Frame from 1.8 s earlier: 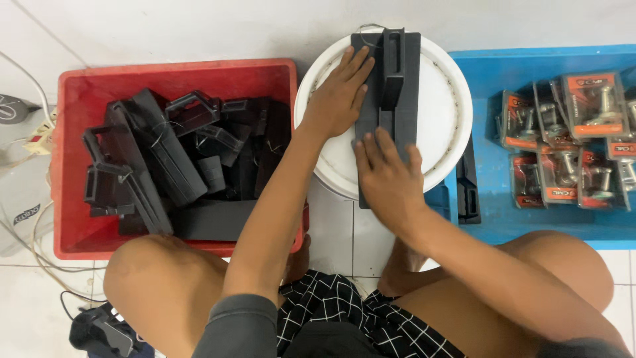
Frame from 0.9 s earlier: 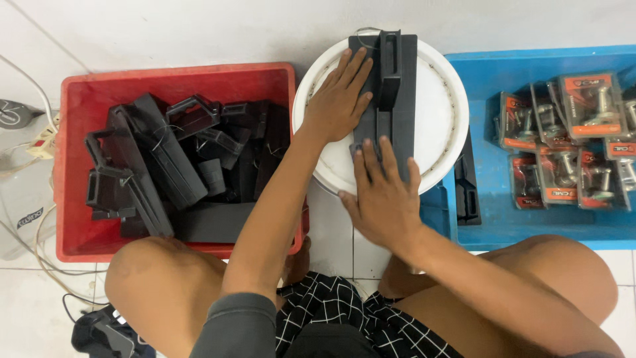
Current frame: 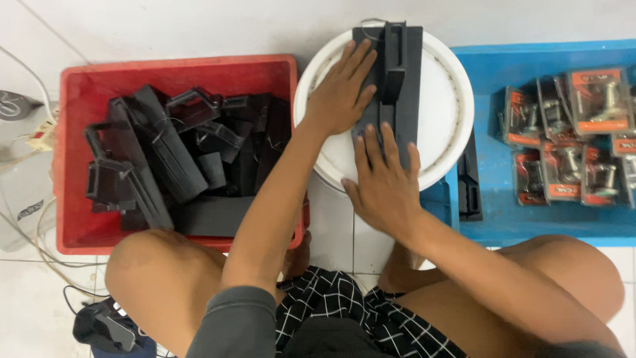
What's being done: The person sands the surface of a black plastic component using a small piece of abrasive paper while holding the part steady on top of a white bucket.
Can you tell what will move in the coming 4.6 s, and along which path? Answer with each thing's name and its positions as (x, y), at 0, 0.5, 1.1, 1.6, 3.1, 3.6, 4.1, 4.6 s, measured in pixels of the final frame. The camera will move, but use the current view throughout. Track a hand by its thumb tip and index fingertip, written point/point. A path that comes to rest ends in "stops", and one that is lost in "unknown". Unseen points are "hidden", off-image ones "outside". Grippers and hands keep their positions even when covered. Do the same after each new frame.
small piece of blue-grey sandpaper: (359, 162) (359, 182) (411, 133) (408, 127) (411, 131) (412, 115) (413, 119) (412, 132)
right hand: (346, 179)/(359, 138) (378, 214)/(363, 188) (437, 153)/(419, 133) (398, 176)/(399, 138) (389, 177)/(406, 137) (388, 160)/(404, 122) (387, 168)/(405, 127) (388, 178)/(405, 141)

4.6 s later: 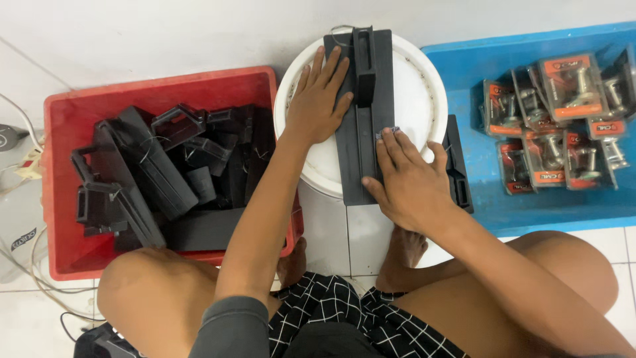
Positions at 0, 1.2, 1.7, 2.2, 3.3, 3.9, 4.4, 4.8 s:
small piece of blue-grey sandpaper: (387, 132) (387, 122) (387, 141) (390, 174) (381, 142) (353, 103) (356, 112) (360, 155)
left hand: (350, 93)/(347, 59) (362, 103)/(356, 70) (362, 104)/(355, 70) (361, 103)/(355, 70) (361, 103)/(355, 68) (351, 96)/(353, 70) stops
right hand: (367, 179)/(382, 142) (365, 169)/(380, 130) (374, 194)/(382, 153) (398, 188)/(387, 185) (382, 115)/(383, 125) (369, 105)/(354, 101) (383, 126)/(362, 118) (370, 160)/(367, 171)

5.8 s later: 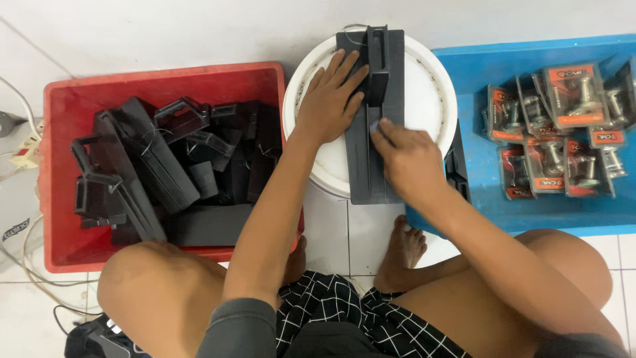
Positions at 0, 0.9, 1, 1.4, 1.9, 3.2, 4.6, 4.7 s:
small piece of blue-grey sandpaper: (376, 126) (359, 108) (358, 112) (361, 172) (386, 64) (403, 75) (418, 62) (420, 63)
left hand: (360, 93)/(367, 69) (360, 93)/(367, 69) (357, 92)/(367, 68) (357, 91)/(368, 69) (357, 91)/(367, 66) (354, 93)/(369, 72) (370, 104)/(374, 85) (370, 101)/(372, 88)
right hand: (391, 148)/(375, 128) (371, 121)/(361, 109) (366, 132)/(357, 118) (373, 193)/(362, 177) (397, 76)/(390, 59) (418, 74)/(407, 60) (414, 69)/(418, 54) (419, 68)/(422, 55)

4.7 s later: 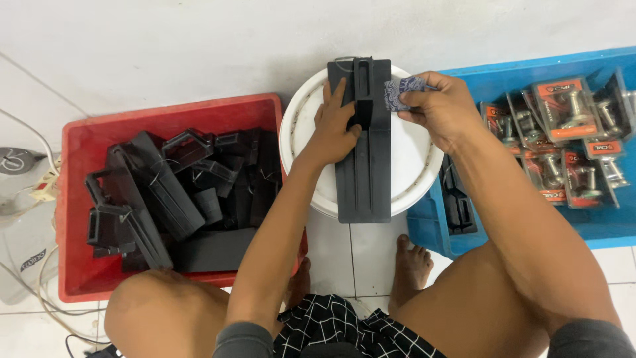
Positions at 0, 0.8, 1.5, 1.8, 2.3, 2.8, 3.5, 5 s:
small piece of blue-grey sandpaper: (401, 93) (411, 109) (410, 109) (420, 107) (435, 139) (400, 132) (378, 140) (378, 143)
left hand: (359, 129)/(361, 116) (413, 125)/(398, 114) (380, 115)/(367, 107) (374, 125)/(359, 97) (386, 163)/(359, 92) (372, 173)/(350, 119) (365, 167)/(345, 125) (347, 154)/(349, 127)
right hand: (401, 98)/(403, 86) (404, 116)/(410, 98) (400, 111)/(402, 108) (415, 110)/(416, 105) (442, 145)/(437, 135) (409, 157)/(399, 135) (372, 190)/(378, 150) (367, 190)/(374, 153)

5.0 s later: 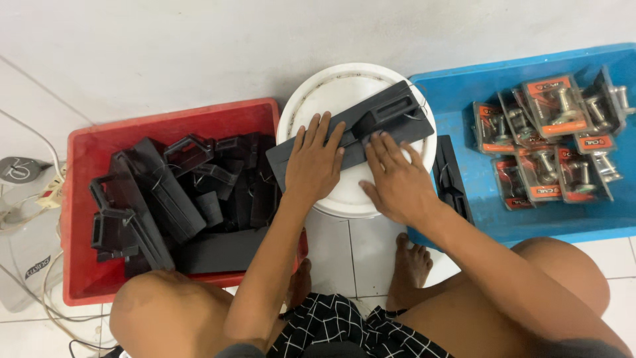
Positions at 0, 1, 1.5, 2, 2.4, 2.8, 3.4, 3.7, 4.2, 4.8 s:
small piece of blue-grey sandpaper: (372, 137) hidden hidden (398, 122) (399, 125) (400, 125) (413, 126) (382, 137) (380, 144) (373, 137)
right hand: (362, 183)/(368, 147) (377, 158)/(386, 122) (387, 149)/(393, 119) (378, 167)/(394, 131) (381, 165)/(396, 131) (380, 168)/(394, 133) (399, 159)/(413, 130) (372, 178)/(376, 146) (383, 146)/(380, 134) (370, 143)/(366, 134)

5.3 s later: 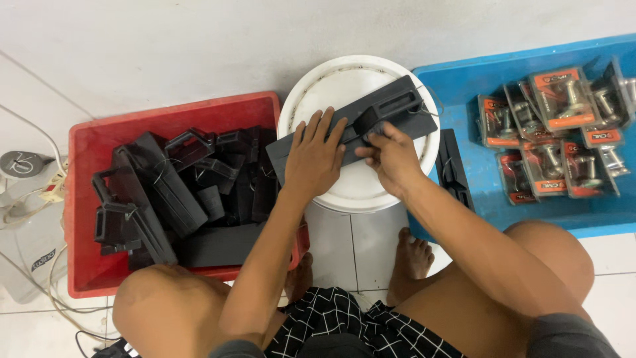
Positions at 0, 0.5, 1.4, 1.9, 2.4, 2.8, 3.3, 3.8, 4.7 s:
small piece of blue-grey sandpaper: (374, 132) (385, 130) (405, 102) (402, 97) (394, 105) (394, 108) (390, 112) (391, 111) (438, 94)
right hand: (370, 137)/(365, 126) (389, 134)/(386, 121) (418, 100)/(399, 94) (407, 106)/(397, 93) (413, 108)/(389, 98) (412, 105)/(396, 99) (404, 110)/(395, 108) (405, 109)/(396, 105) (432, 86)/(436, 85)

